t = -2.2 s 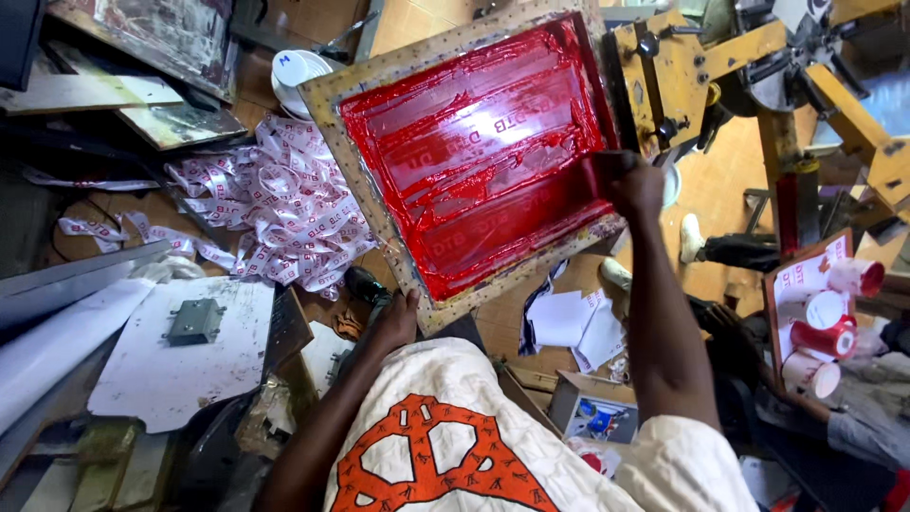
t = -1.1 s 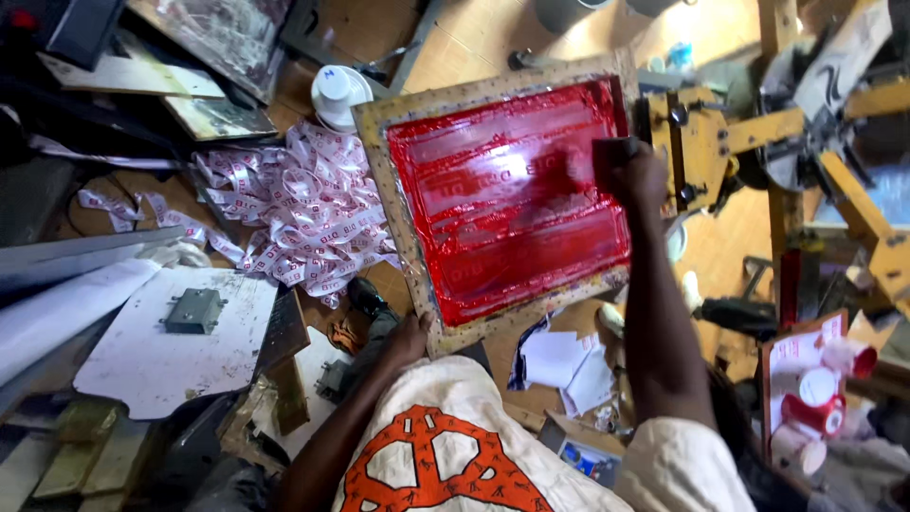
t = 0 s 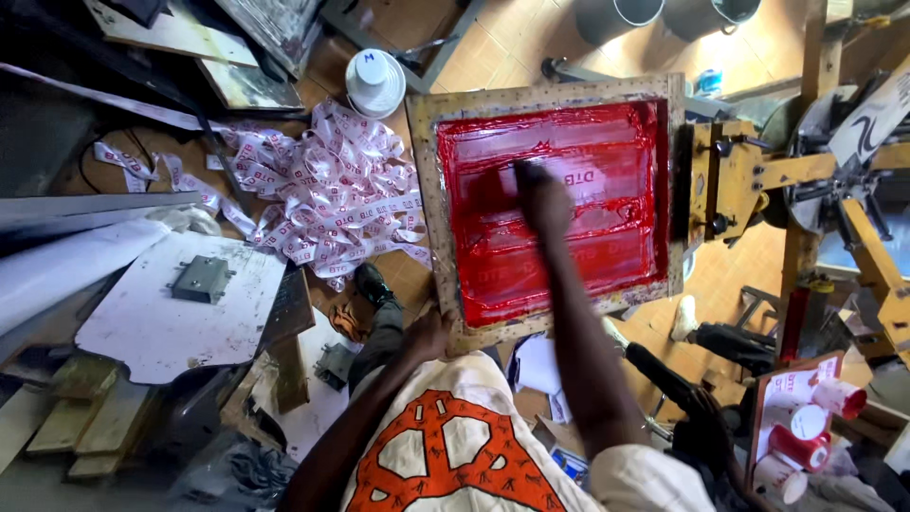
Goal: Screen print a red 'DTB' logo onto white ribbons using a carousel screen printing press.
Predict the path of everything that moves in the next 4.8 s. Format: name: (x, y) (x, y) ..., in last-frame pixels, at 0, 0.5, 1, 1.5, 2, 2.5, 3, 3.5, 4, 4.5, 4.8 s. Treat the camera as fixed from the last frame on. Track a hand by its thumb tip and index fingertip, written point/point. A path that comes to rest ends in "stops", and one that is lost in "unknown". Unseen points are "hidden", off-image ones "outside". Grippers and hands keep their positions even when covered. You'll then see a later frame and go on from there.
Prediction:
wooden printing screen with red ink: (552, 209) (550, 212) (556, 213) (550, 211) (575, 210) (672, 195) (753, 199) (748, 95) hidden hidden hidden
small dark squeegee: (526, 185) (652, 168) (475, 202) (584, 211) (754, 183) (887, 165) (887, 165) hidden hidden hidden hidden
white ribbon with red DTB logos: hidden hidden hidden hidden hidden hidden (548, 247) (550, 246) (567, 238) (574, 257) (500, 255)
yellow carousel printing press: (846, 159) (846, 159) (846, 159) (846, 159) (846, 159) (846, 159) (842, 223) outside stops
left hand: (453, 306)/(443, 321) (447, 304)/(441, 318) (454, 312)/(441, 318) (453, 314)/(447, 312) (464, 313)/(452, 343) (483, 346)/(497, 345) (465, 282)/(469, 284) (456, 272)/(454, 271) (492, 265)/(489, 265) (379, 285)/(375, 283) (276, 300)/(277, 302)
right hand: (514, 192)/(526, 181) (638, 171)/(655, 163) (475, 194)/(492, 198) (578, 205)/(584, 194) (691, 185)/(711, 166) (574, 428)/(581, 400) (786, 376)/(811, 366) (675, 236)/(675, 238) (661, 220)/(652, 216) (703, 236)/(704, 232) (645, 229)/(648, 230)

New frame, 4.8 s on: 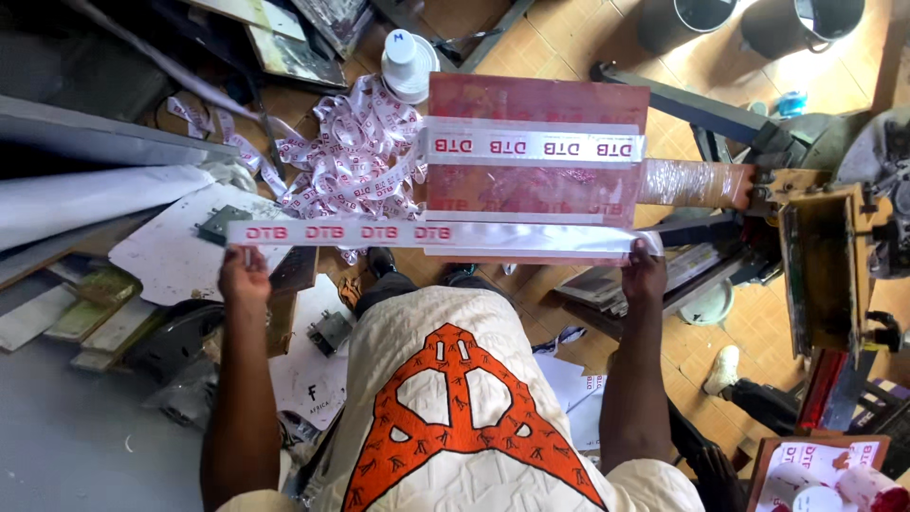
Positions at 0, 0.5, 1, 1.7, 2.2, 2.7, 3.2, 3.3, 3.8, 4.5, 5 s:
white ribbon with red DTB logos: (448, 235) (425, 234) (425, 233) (519, 239) (520, 237) (523, 245) stops
white ribbon with red DTB logos: (533, 146) (533, 146) (533, 146) (533, 146) (533, 146) (526, 146) (538, 152) (515, 143) (464, 175) (433, 169) (427, 170)
left hand: (236, 243)/(236, 245) (200, 240)/(196, 244) (204, 237)/(199, 242) (371, 211)/(342, 203) (409, 182)/(412, 196) (419, 158)/(417, 163) (457, 159)/(457, 168) (398, 148)/(401, 158) (249, 183)/(247, 188) (213, 188)/(210, 184) (216, 192)/(219, 188)
right hand: (637, 240)/(641, 241) (637, 237)/(639, 239) (633, 237)/(636, 238) (600, 238)/(601, 244) (639, 238)/(650, 237) (615, 186)/(609, 192) (642, 174)/(622, 171) (663, 165)/(638, 157) (658, 169)/(665, 171) (643, 167)/(660, 165) (642, 168)/(657, 165)

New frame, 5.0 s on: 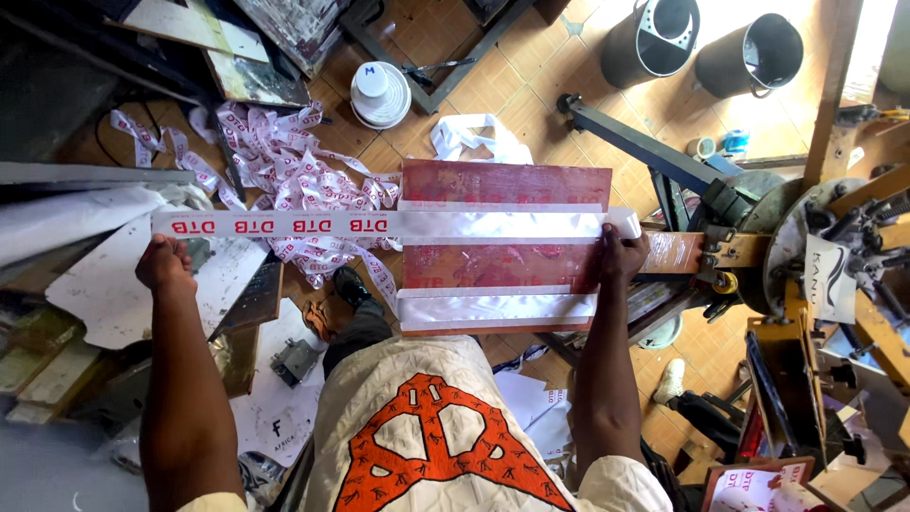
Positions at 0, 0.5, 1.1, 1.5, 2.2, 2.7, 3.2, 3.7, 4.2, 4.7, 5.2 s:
wooden printing screen with red ink: hidden hidden hidden outside outside outside (602, 412) (541, 256) (502, 231) (495, 220) (502, 218)
small dark squeegee: hidden hidden hidden hidden outside outside outside outside (667, 226) (621, 292) (469, 295)
white ribbon with red DTB logos: (398, 225) (487, 226) (509, 230) stops
yellow carousel printing press: (839, 256) (839, 256) (839, 256) (839, 256) (839, 256) (815, 393) (835, 359) (853, 327) (836, 257) stops
left hand: (167, 238)/(170, 235) (395, 244)/(384, 216) (420, 260)/(427, 230) (426, 261)/(430, 231) (429, 309)/(418, 278) (422, 434)/(427, 399) (443, 479)/(458, 451) (395, 398)/(416, 374) (366, 312)/(367, 312) (366, 327)/(363, 330) (369, 327)/(365, 324)
right hand: (607, 224)/(620, 221) (546, 236)/(551, 233) (586, 240)/(593, 242) (574, 405)/(575, 402) outside outside unknown

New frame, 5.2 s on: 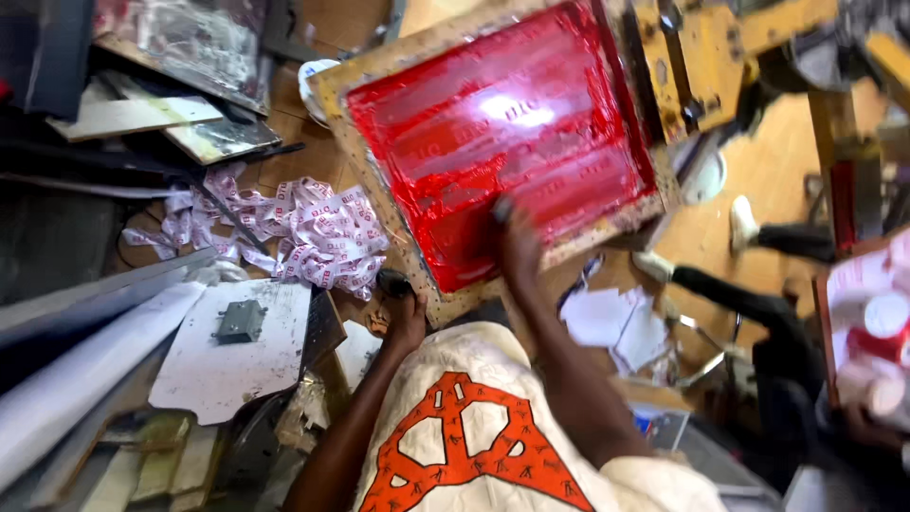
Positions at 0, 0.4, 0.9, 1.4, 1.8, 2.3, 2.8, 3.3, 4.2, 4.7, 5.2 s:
wooden printing screen with red ink: (498, 146) (499, 147) (499, 146) (503, 145) (498, 157) (510, 158) (509, 153) (507, 151) (504, 141) (503, 147) (550, 137)
small dark squeegee: (498, 220) (520, 212) (564, 196) (458, 230) (604, 68) (500, 117) (498, 92) (583, 80) (537, 94) (621, 82) (708, 53)
left hand: (424, 293)/(421, 295) (422, 294)/(421, 305) (424, 293)/(418, 298) (423, 290)/(424, 303) (424, 289)/(424, 305) (426, 294)/(430, 304) (427, 288)/(431, 303) (426, 291)/(429, 298) (422, 289)/(427, 296) (417, 292)/(425, 314) (447, 332)/(451, 358)
right hand: (508, 217)/(515, 213) (512, 213)/(521, 204) (562, 196)/(566, 190) (459, 229)/(473, 224) (604, 73)/(617, 64) (507, 130)/(526, 112) (492, 103)/(502, 100) (582, 99)/(598, 84) (540, 107)/(544, 83) (612, 114)/(641, 76) (508, 419)/(508, 380)

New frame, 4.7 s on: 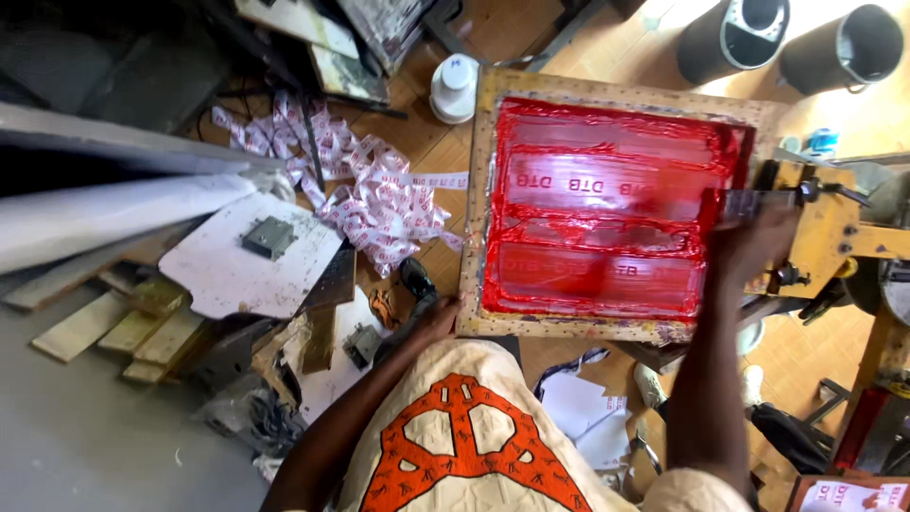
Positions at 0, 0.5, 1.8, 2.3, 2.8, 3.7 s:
wooden printing screen with red ink: (614, 210) (722, 235) (894, 79) (894, 79) hidden hidden
small dark squeegee: (751, 209) (902, 234) (902, 234) hidden hidden hidden
white ribbon with red DTB logos: (441, 181) (441, 181) (593, 189) (595, 185) (658, 178) (528, 195)
left hand: (466, 294)/(461, 317) (508, 347)/(497, 371) (482, 193)/(483, 192) (496, 187)/(490, 190) (586, 190)/(584, 190) (295, 184)/(302, 186)
right hand: (718, 231)/(764, 212) (533, 453)/(549, 419) (761, 275)/(771, 267) (703, 241)/(702, 232) (673, 235)/(644, 234) (712, 205)/(721, 209)

